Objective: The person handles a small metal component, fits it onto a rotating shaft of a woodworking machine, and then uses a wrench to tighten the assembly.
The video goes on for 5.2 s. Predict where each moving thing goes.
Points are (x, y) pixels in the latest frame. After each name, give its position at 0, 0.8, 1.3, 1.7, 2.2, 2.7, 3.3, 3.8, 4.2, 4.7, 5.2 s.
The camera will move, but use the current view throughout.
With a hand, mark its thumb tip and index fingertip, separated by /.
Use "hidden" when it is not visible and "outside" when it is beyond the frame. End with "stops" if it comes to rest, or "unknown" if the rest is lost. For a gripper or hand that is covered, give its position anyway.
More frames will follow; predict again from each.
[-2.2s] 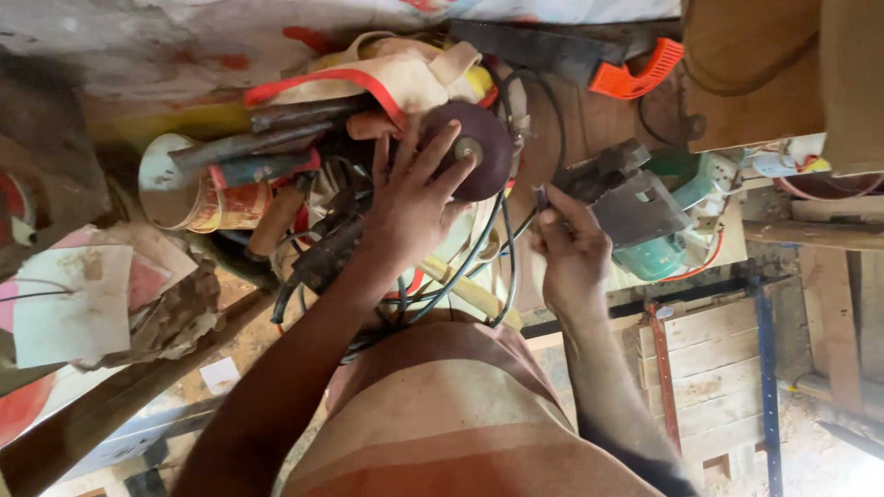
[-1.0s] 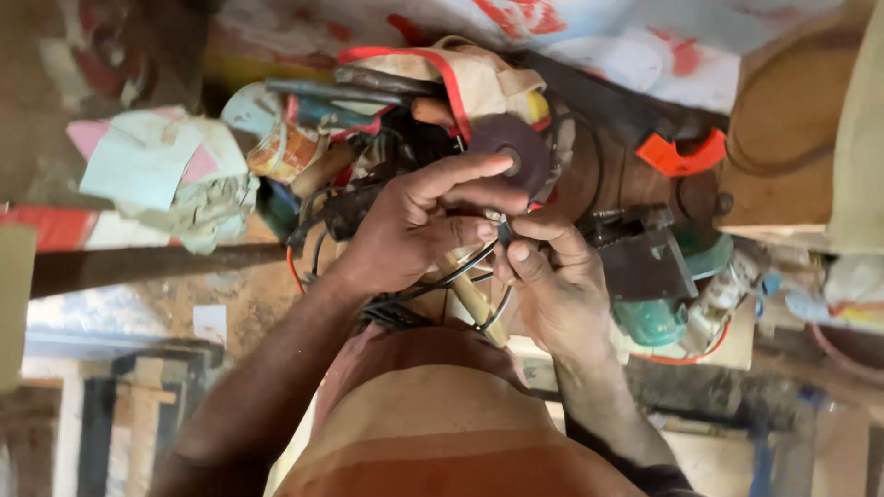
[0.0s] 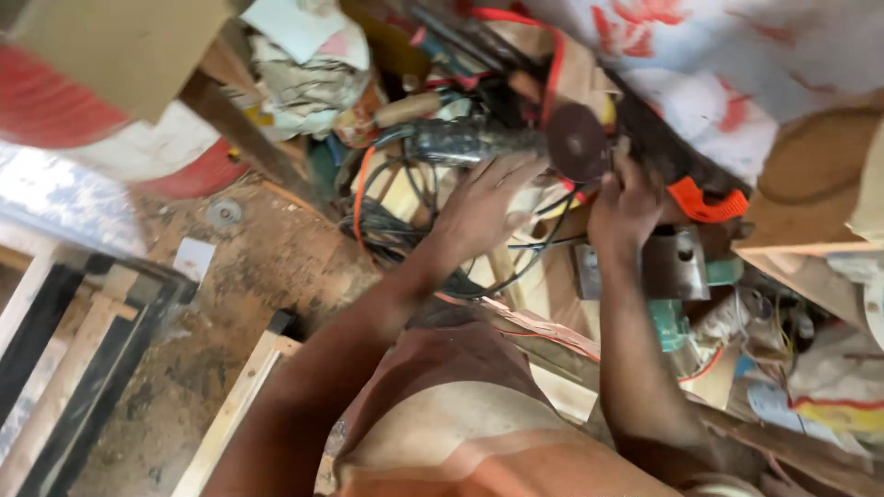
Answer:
thin dark steel bit: (612, 159) hidden hidden (612, 168) (602, 185) (480, 207) outside outside outside outside outside
left hand: (529, 220)/(544, 156) (557, 151)/(581, 129) (557, 155)/(584, 126) (557, 160)/(581, 125) (557, 146)/(582, 118) (470, 186)/(477, 173) outside outside outside outside outside
right hand: (611, 175)/(616, 153) (616, 180)/(623, 165) (617, 170)/(622, 154) (606, 184)/(616, 172) (604, 194)/(609, 178) (488, 196)/(472, 187) (296, 493)/(287, 478) outside outside outside outside

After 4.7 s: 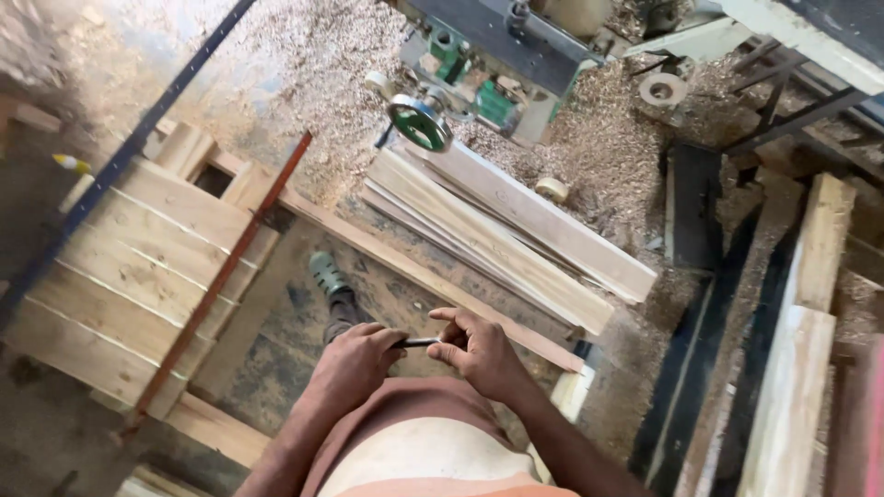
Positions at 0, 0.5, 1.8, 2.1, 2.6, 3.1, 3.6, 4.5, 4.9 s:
thin dark steel bit: (417, 341) (276, 72) outside outside outside outside outside outside outside
steel chuck nut: (518, 14) (518, 14) (518, 14) (518, 14) (518, 14) (518, 14) (520, 9) outside outside
left hand: (401, 356)/(401, 339) (260, 44)/(279, 53) outside outside outside outside outside outside outside
right hand: (432, 347)/(432, 326) (295, 117)/(296, 128) outside outside outside outside outside outside outside

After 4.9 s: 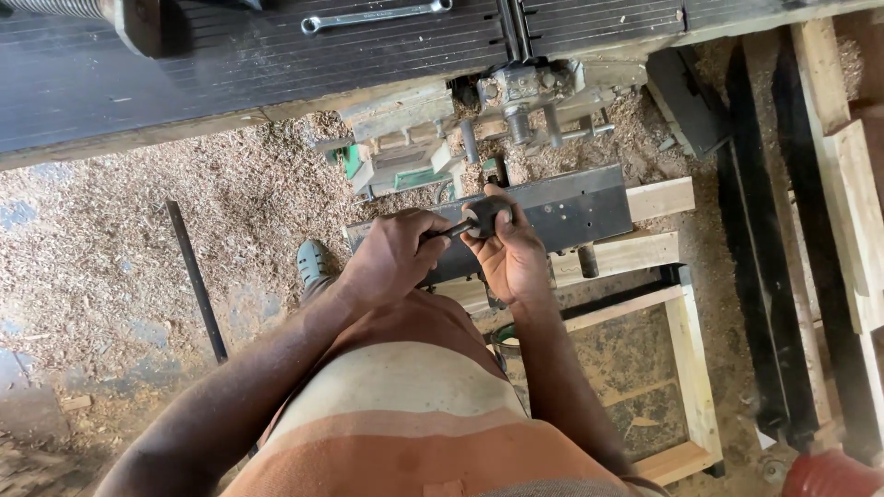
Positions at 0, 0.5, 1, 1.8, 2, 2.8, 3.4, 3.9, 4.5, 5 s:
thin dark steel bit: (453, 231) (431, 265) (434, 264) (424, 256) hidden hidden (531, 184) (524, 178) stops
steel chuck nut: (485, 217) (463, 243) (475, 243) (454, 239) (461, 244) (526, 170) (523, 155) (520, 144) stops
left hand: (443, 242)/(446, 225) (441, 263)/(442, 274) (432, 263)/(435, 279) (426, 259)/(432, 270) (424, 274)/(425, 288) (456, 228)/(455, 226) (415, 264)/(412, 256) (479, 192)/(454, 221) (443, 120)/(450, 159) (363, 62)/(350, 67)
right hand: (506, 215)/(491, 188) (507, 223)/(461, 195) (516, 214)/(481, 196) (497, 223)/(459, 209) (450, 252)/(466, 234) (521, 175)/(515, 166) (527, 150)/(514, 152) (559, 119)/(555, 117) (528, 117)/(525, 132) (549, 99)/(529, 137)

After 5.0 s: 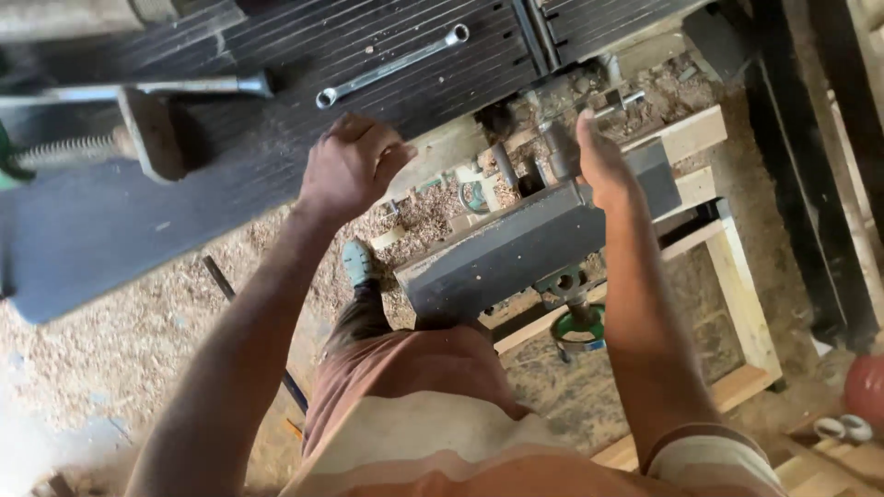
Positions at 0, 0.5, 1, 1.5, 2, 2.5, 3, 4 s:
thin dark steel bit: (577, 192) (577, 192) (573, 186) (583, 188) (574, 190) (577, 192) (588, 198) (591, 179)
left hand: (408, 146)/(393, 150) (393, 139)/(365, 149) (394, 137)/(366, 153) (398, 133)/(370, 150) (386, 136)/(362, 153) (378, 136)/(360, 152) (375, 132)/(356, 152) (382, 133)/(360, 153)
right hand: (590, 112)/(567, 145) (638, 127)/(588, 151) (562, 138)/(556, 136) (559, 129)/(549, 129) (577, 182)/(563, 182) (580, 200)/(566, 188) (603, 205)/(573, 203) (584, 177)/(573, 173)

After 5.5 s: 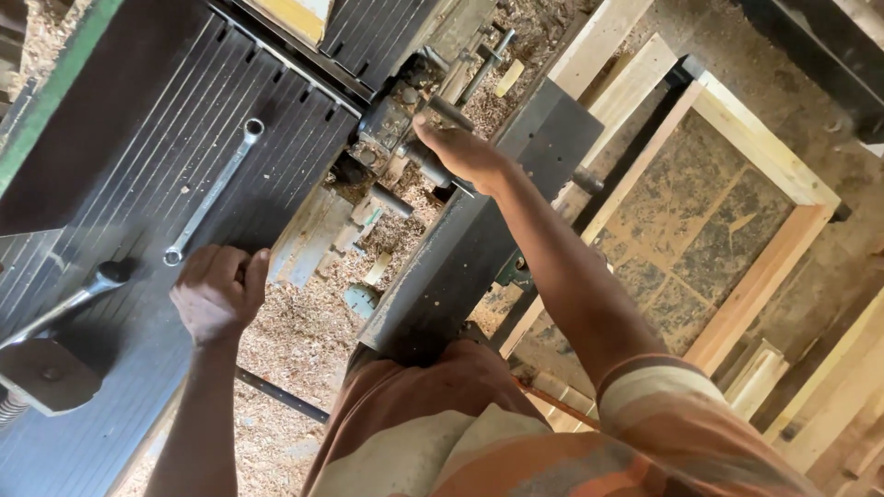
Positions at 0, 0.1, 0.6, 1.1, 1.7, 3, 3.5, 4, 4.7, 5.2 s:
steel chuck nut: (435, 168) (435, 169) (433, 174) (432, 170) (433, 163) (424, 155) (425, 152) (429, 172) (424, 174) (420, 176)
left hand: (255, 246)/(242, 275) (256, 250)/(241, 278) (258, 251)/(243, 280) (256, 250)/(240, 276) (255, 251)/(242, 277) (262, 259)/(247, 274) outside outside outside outside
right hand: (417, 120)/(415, 160) (460, 108)/(444, 138) (435, 110)/(425, 136) (492, 96)/(450, 136) (431, 100)/(410, 111) (415, 168)/(435, 145) (417, 186)/(435, 172) (417, 191)/(430, 182) (414, 174)/(427, 153) (415, 174)/(425, 157)

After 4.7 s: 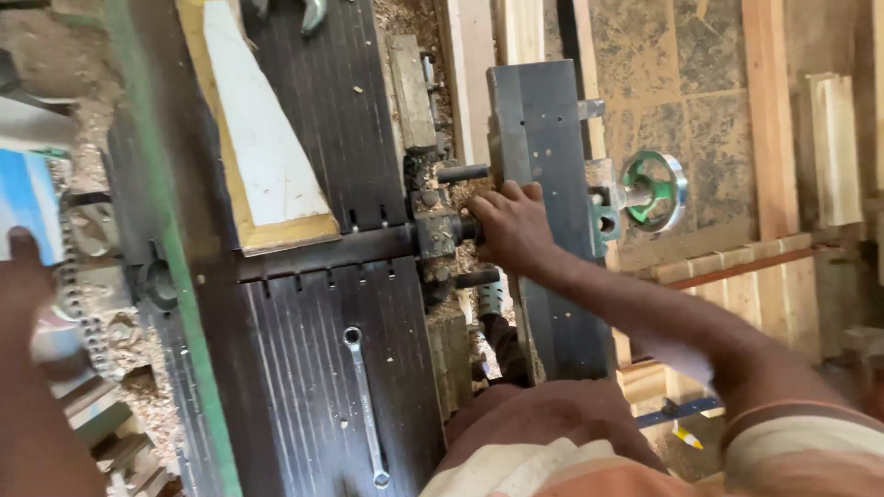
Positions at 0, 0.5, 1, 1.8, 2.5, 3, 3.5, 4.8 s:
steel chuck nut: (478, 228) (475, 231) (474, 235) hidden hidden (494, 216) (481, 203) (487, 221)
metal shaft pulley: (58, 297) (57, 295) (65, 307) (86, 280) (91, 300) (88, 309) (92, 292) hidden
left hand: (39, 243)/(56, 264) (37, 258)/(41, 273) (12, 262)/(55, 287) (55, 250)/(44, 243) (20, 230)/(57, 249) (11, 228)/(60, 257) (44, 253)/(43, 252) unknown
right hand: (478, 238)/(475, 213) (478, 237)/(474, 217) (478, 245)/(471, 224) (479, 224)/(481, 219) (495, 237)/(485, 205) (480, 225)/(487, 218) (481, 237)/(477, 214) (513, 216)/(505, 211)

